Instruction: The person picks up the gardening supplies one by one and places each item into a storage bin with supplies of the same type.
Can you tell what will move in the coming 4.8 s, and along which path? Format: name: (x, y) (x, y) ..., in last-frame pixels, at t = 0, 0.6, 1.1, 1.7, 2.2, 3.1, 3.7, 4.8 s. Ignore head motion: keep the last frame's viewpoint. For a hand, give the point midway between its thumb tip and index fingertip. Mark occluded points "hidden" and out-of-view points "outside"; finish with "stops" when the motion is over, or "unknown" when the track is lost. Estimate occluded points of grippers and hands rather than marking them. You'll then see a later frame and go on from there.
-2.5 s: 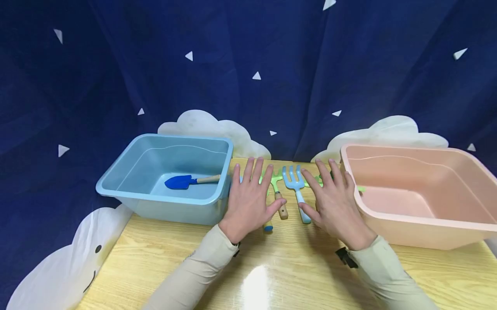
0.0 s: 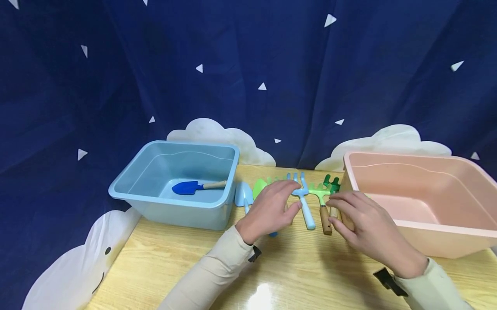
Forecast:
left hand: (304, 194) (306, 195) (315, 196) (333, 201) (340, 212) (338, 227) (324, 225) (307, 202)
right hand: (330, 209) (361, 203) (387, 205) (436, 205) (444, 212) (450, 229) stops

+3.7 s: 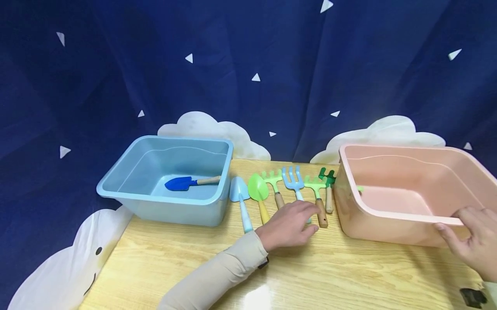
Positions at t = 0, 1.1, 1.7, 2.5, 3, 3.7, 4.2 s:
left hand: (320, 219) (303, 197) (297, 189) (283, 197) (279, 198) (271, 192) (277, 188)

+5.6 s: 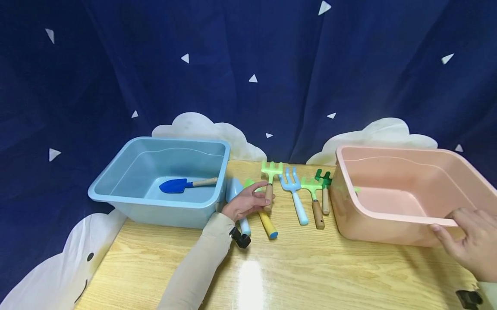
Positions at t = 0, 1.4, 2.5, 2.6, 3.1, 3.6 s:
light green toy rake with pale wooden handle: (270, 183) (305, 160) (331, 147) (338, 147) (365, 155) (384, 160)
left hand: (271, 191) (300, 172) (322, 156) (328, 157) (356, 164) (378, 169)

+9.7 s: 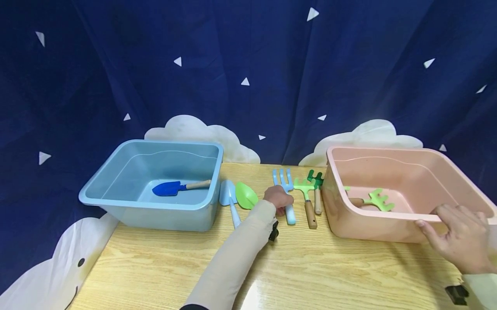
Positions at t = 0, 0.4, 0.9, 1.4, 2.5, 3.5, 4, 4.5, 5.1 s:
light blue toy garden fork: (287, 196) (283, 195) (283, 191) (283, 190) (283, 190) (283, 177) (293, 169) (300, 161) (331, 151)
left hand: (290, 204) (284, 201) (286, 195) (285, 193) (282, 193) (283, 184) (291, 175) (299, 168) (326, 159)

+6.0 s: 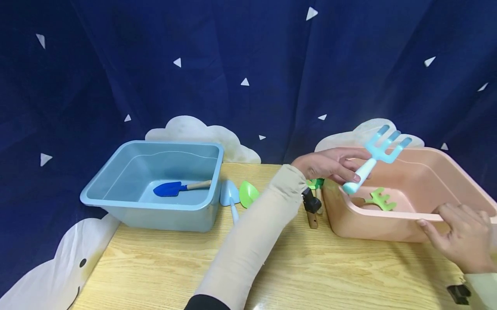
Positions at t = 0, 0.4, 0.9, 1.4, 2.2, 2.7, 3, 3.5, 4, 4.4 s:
light blue toy garden fork: (372, 161) (383, 170) (381, 171) (381, 170) (370, 213) stops
left hand: (367, 171) (376, 180) (376, 180) (377, 179) (366, 167) (341, 158) (328, 156) (311, 166) (305, 183) (305, 198)

